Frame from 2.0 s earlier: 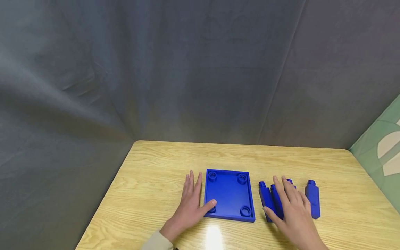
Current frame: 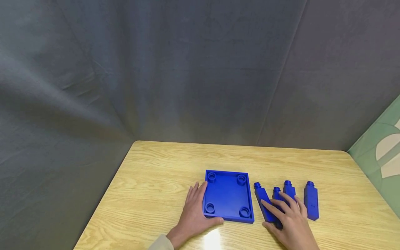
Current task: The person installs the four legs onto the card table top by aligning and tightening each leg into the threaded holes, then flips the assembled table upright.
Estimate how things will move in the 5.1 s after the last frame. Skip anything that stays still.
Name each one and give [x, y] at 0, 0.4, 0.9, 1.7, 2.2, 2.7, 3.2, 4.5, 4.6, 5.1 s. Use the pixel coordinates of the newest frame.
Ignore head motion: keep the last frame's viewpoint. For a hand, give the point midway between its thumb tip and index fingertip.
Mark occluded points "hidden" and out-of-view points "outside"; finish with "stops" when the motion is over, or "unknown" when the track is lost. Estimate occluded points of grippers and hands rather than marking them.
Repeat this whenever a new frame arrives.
blue table leg: [264, 202] [264, 202] [266, 202] [268, 198] [273, 196] [257, 186] [233, 172] [215, 165] [215, 164] [212, 168]
right hand: [266, 213] [265, 212] [271, 208] [280, 200] [285, 194] [266, 179] [239, 163] [218, 157] [219, 156] [214, 159]

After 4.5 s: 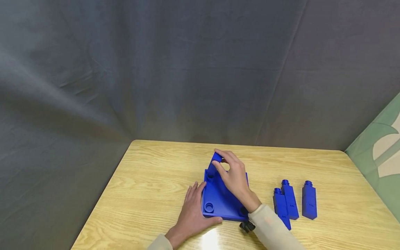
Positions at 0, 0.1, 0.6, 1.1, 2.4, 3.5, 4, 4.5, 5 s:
right hand: [218, 156] [218, 155] [214, 159] [217, 157] [215, 159] [214, 161] [210, 160] [214, 160] [216, 164]

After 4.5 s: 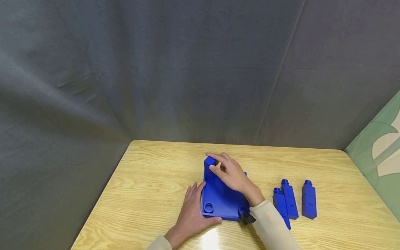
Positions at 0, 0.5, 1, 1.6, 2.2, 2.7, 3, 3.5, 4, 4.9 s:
right hand: [213, 160] [215, 164] [213, 160] [214, 163] [213, 159] [213, 161] [213, 161] [221, 160] [247, 167] [280, 183]

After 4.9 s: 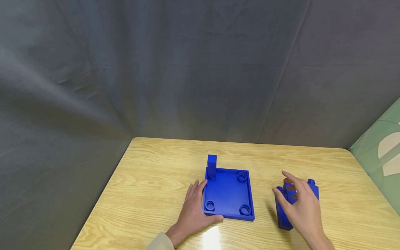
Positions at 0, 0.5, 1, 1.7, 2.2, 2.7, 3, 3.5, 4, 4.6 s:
blue table leg: [283, 209] [283, 209] [283, 207] [275, 204] [274, 203] [272, 200] [272, 196] [273, 188] [272, 182] [252, 165]
right hand: [283, 182] [287, 188] [286, 200] [278, 205] [276, 207] [278, 205] [283, 195] [285, 185] [279, 173] [263, 154]

